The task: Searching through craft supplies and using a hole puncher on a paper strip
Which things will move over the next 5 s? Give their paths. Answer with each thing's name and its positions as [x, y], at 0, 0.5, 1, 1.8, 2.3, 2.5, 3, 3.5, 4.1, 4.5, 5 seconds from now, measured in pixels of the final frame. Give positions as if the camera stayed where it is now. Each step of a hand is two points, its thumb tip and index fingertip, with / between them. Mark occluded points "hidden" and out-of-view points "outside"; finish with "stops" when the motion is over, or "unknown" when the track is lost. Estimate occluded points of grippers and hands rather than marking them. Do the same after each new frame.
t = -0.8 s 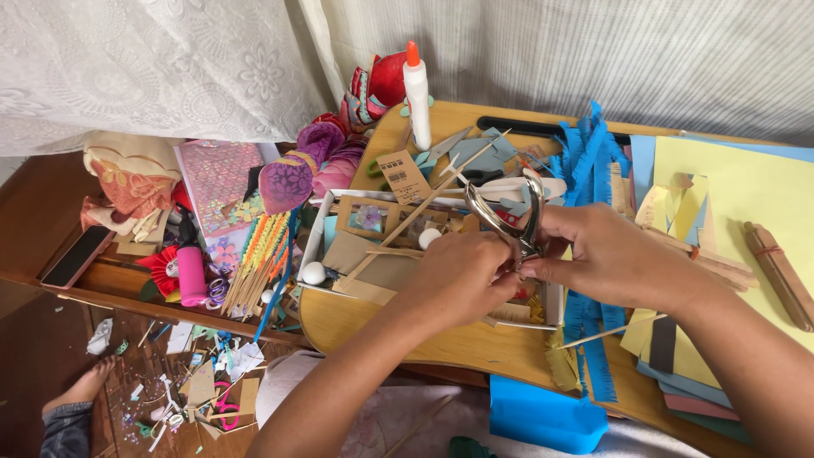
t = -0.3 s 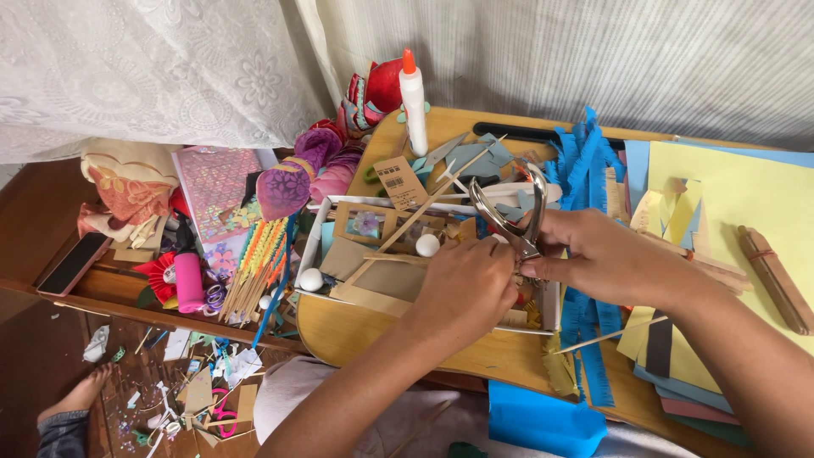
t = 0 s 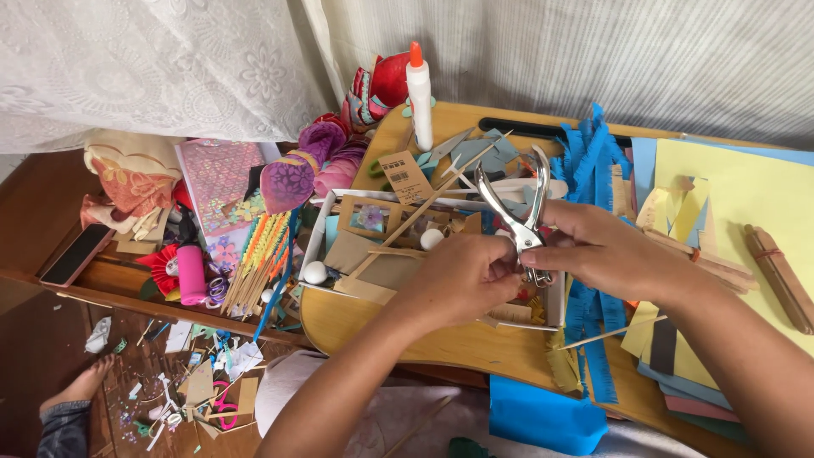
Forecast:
metal hole puncher: [525, 235] [540, 235] [576, 259] [521, 236] [531, 233] [536, 233] [540, 234] [404, 218] [382, 214] [383, 212] [366, 223]
left hand: [518, 281]/[510, 284] [533, 292]/[507, 295] [524, 281]/[515, 271] [532, 296]/[534, 282] [535, 295]/[515, 298] [531, 295]/[515, 294] [507, 235]/[508, 212] [431, 235]/[416, 215] [391, 233]/[367, 217] [388, 237]/[370, 219] [433, 212]/[416, 182]
right hand: [521, 257]/[521, 253] [546, 262]/[525, 255] [556, 269]/[531, 268] [522, 262]/[558, 268] [535, 254]/[557, 259] [538, 256]/[538, 261] [541, 258]/[538, 268] [582, 197]/[558, 199] [576, 207]/[569, 212] [586, 217]/[596, 221] [585, 224]/[590, 220]

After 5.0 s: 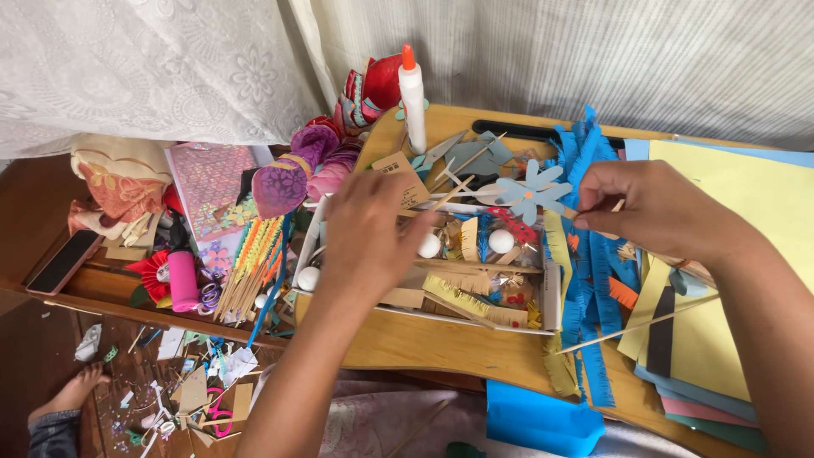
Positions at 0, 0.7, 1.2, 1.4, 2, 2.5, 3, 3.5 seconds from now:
metal hole puncher: [360, 227] [332, 246] stops
light blue paper flower: [530, 195] [533, 183] [556, 157] [567, 145] [582, 132] [589, 127] [599, 123] [589, 127]
thin wooden skewer: [455, 173] [455, 173] [455, 173] [455, 173] [455, 173] [521, 97] [585, 54] [503, 59]
left hand: [427, 215]/[410, 185] [531, 192]/[523, 190] [466, 180]/[452, 188] [469, 180]/[442, 191] [460, 159]/[466, 161] [484, 114]/[500, 109] [486, 96]/[504, 100] [472, 103]/[467, 138]
right hand: [580, 225]/[585, 221] [565, 218]/[547, 190] [580, 191]/[565, 186] [587, 179]/[578, 179] [597, 171]/[592, 175] [602, 168]/[592, 167] [607, 168]/[603, 164] [600, 173]/[593, 166]

